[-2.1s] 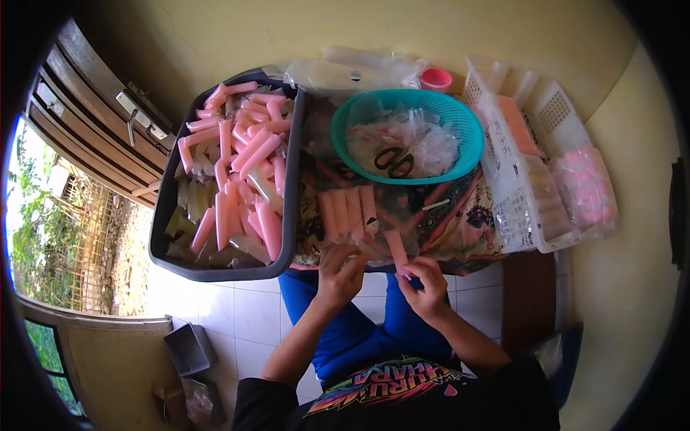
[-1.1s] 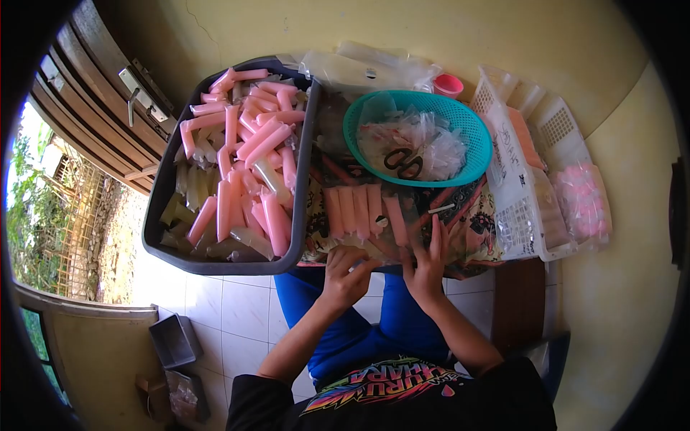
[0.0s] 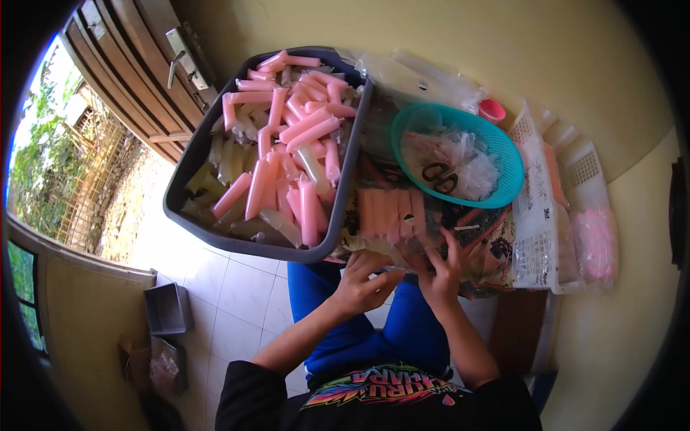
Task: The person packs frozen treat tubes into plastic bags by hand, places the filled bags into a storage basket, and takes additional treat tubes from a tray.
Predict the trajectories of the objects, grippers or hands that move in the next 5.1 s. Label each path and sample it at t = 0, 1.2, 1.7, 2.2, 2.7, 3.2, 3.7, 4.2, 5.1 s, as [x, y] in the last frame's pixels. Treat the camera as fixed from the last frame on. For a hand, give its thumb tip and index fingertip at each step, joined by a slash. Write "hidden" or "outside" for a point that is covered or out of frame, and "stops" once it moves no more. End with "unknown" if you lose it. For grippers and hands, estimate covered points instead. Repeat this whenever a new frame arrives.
pink frozen treat tube: hidden [275, 155] [273, 159] [285, 143] [405, 201] [432, 295] [428, 289] [431, 297] [428, 285]
left hand: [391, 275]/[397, 272] [269, 171]/[272, 167] [271, 174]/[274, 155] [276, 165]/[273, 146] [305, 208]/[301, 195] [395, 277]/[402, 274] [394, 262]/[398, 259] [412, 296]/[421, 280] [402, 276]/[406, 270]
right hand: [419, 254]/[423, 236] [287, 171]/[282, 168] [285, 165]/[281, 155] [291, 127]/[292, 115] [426, 212]/[432, 192] [439, 300]/[446, 280] [447, 298]/[443, 293] [434, 308]/[438, 303] [436, 299]/[443, 287]

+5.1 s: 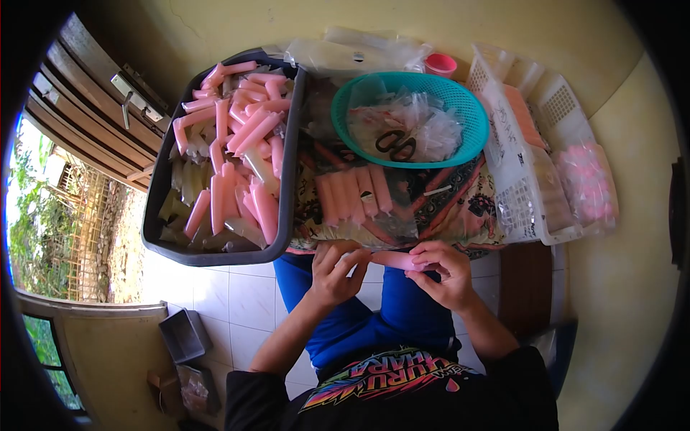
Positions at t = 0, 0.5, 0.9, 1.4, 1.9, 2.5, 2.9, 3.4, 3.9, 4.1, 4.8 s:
pink frozen treat tube: [381, 189] [381, 189] [381, 189] [381, 189] [381, 189] [370, 190] [370, 191] [371, 189] [370, 188] stops
pink frozen treat tube: [397, 261] [392, 235] [404, 221] [400, 208] [393, 193] [383, 189] [382, 190] [383, 189] [382, 188] stops
left hand: [369, 257]/[369, 250] [360, 231]/[366, 223] [362, 235]/[373, 229] [366, 241]/[378, 234] [367, 244]/[377, 241] [365, 246]/[374, 244] [360, 249]/[370, 245] [358, 221]/[358, 210] [360, 216]/[358, 211] [358, 213]/[356, 209] [360, 219]/[353, 209]
right hand: [409, 274]/[413, 260] [397, 264]/[402, 259] [405, 246]/[406, 244] [407, 232]/[421, 201] [399, 214]/[398, 182] [392, 209]/[389, 190] [391, 212]/[392, 184] [387, 212]/[390, 183] [387, 209]/[392, 185] [389, 205]/[391, 183] [382, 204]/[391, 188]

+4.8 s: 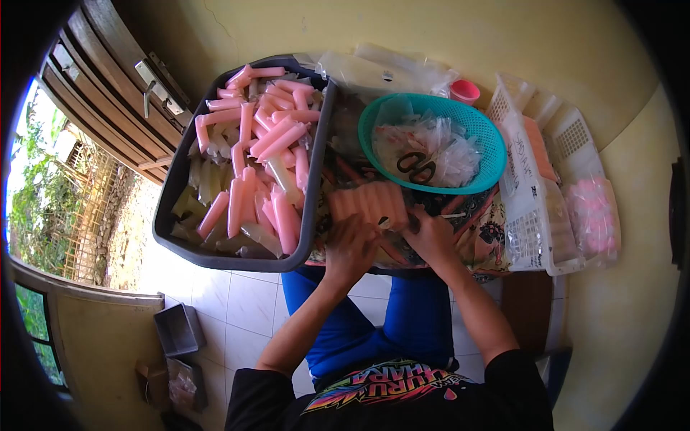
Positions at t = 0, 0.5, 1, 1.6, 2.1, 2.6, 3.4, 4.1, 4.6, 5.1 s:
clear plastic bag with pink treat tubes: [370, 217] [370, 215] [369, 216] [367, 217] [369, 217] [366, 225] [364, 231] stops
pink frozen treat tube: hidden hidden hidden hidden hidden hidden [246, 183] [246, 183] [254, 182] [235, 166]
left hand: [376, 237]/[371, 227] [374, 236]/[371, 226] [362, 238]/[358, 225] [363, 236]/[357, 224] [361, 236]/[357, 228] [349, 260]/[348, 236] [273, 225]/[270, 205] [259, 211]/[263, 205] [261, 204]/[262, 199] [245, 187]/[226, 157]
right hand: [399, 225]/[408, 210] [397, 223]/[409, 213] [398, 225]/[407, 214] [400, 227]/[407, 215] [400, 226]/[404, 216] [412, 250]/[413, 222] [309, 220]/[301, 206] [266, 174]/[265, 169] [262, 185]/[251, 173] [243, 162]/[228, 149]

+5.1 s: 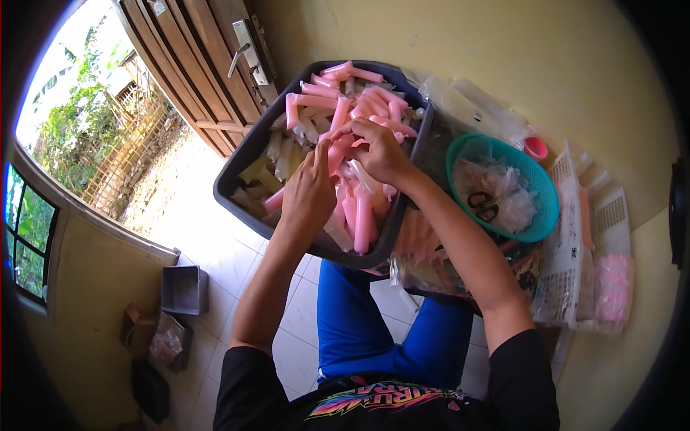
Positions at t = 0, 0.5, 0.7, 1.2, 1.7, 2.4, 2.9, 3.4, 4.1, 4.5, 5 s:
pink frozen treat tube: [336, 154] [397, 186] [444, 246] [473, 310] [449, 289] [467, 277] [467, 267] [470, 245] stops
left hand: [337, 177]/[329, 143] [374, 202]/[370, 168] [417, 259]/[427, 230] [437, 287]/[461, 269] [439, 265]/[454, 252] [441, 273]/[457, 268] [437, 281]/[452, 279] [436, 281]/[451, 281] [432, 287]/[445, 287] [427, 292]/[441, 289] [418, 267]/[427, 250]
right hand: [343, 153]/[334, 136] [425, 188]/[429, 175] [468, 248]/[469, 234] [484, 321]/[489, 313] [445, 312]/[458, 309] [455, 296]/[470, 294] [460, 295]/[474, 284] [468, 266]/[476, 252] [464, 271]/[472, 256] [462, 270]/[469, 264] [458, 269]/[475, 244]

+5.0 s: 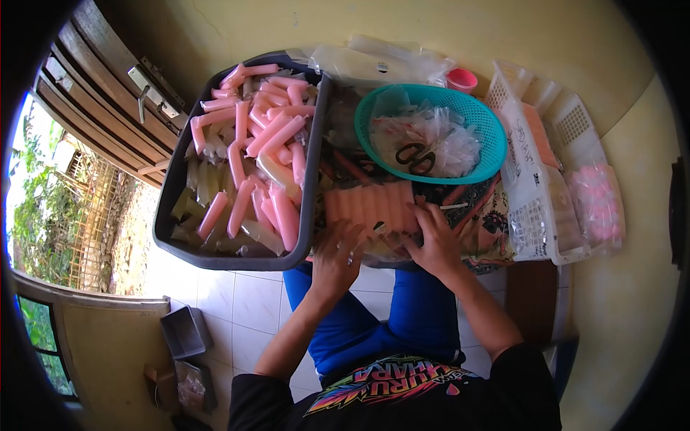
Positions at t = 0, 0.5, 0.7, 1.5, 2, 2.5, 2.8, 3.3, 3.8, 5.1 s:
right hand: [404, 234]/[413, 204] [397, 233]/[406, 207] [397, 231]/[407, 209] [396, 231]/[406, 212] [391, 229]/[406, 218] [403, 237]/[407, 215] [400, 236]/[403, 215] [390, 233]/[389, 218] [388, 233]/[382, 218] [390, 233]/[395, 224]

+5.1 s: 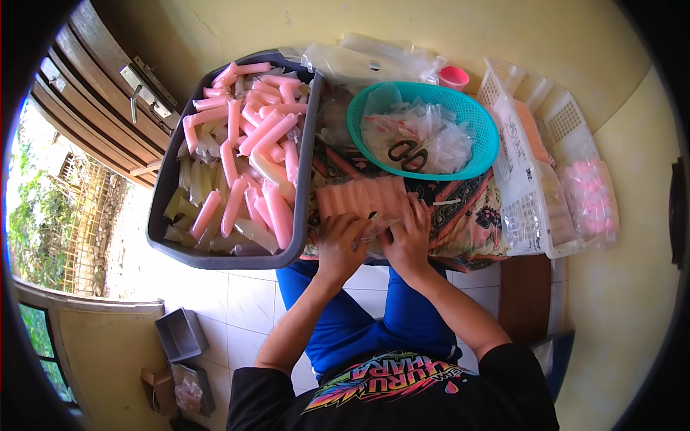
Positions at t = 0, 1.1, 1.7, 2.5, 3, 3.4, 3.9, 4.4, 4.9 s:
clear plastic bag with pink treat tubes: [363, 210] [363, 209] [362, 209] [363, 211] [365, 214] [367, 218] [367, 218] [369, 219] [380, 222]
pink frozen treat tube: [375, 200] [375, 199] [374, 198] [374, 200] [375, 201] [377, 206] [378, 206] [379, 209] [389, 214]
pink frozen treat tube: [388, 198] [388, 197] [386, 198] [387, 199] [388, 199] [390, 205] [391, 205] [392, 206] [403, 212]
pink frozen treat tube: [401, 198] [400, 196] [398, 195] [400, 197] [402, 200] [404, 205] [404, 205] [407, 205] [418, 210]
left hand: [362, 234]/[367, 221] [368, 232]/[367, 223] [373, 229]/[376, 207] [355, 233]/[354, 214] [341, 250]/[344, 235] [331, 271]/[325, 260] [326, 249]/[324, 240] [329, 250]/[323, 241] [338, 250]/[337, 232]
right hand: [383, 230]/[388, 221] [386, 231]/[387, 225] [395, 226]/[394, 213] [400, 224]/[397, 213] [415, 236]/[413, 222] [412, 256]/[417, 237] [413, 238]/[417, 226] [416, 237]/[416, 222] [440, 226]/[431, 213]

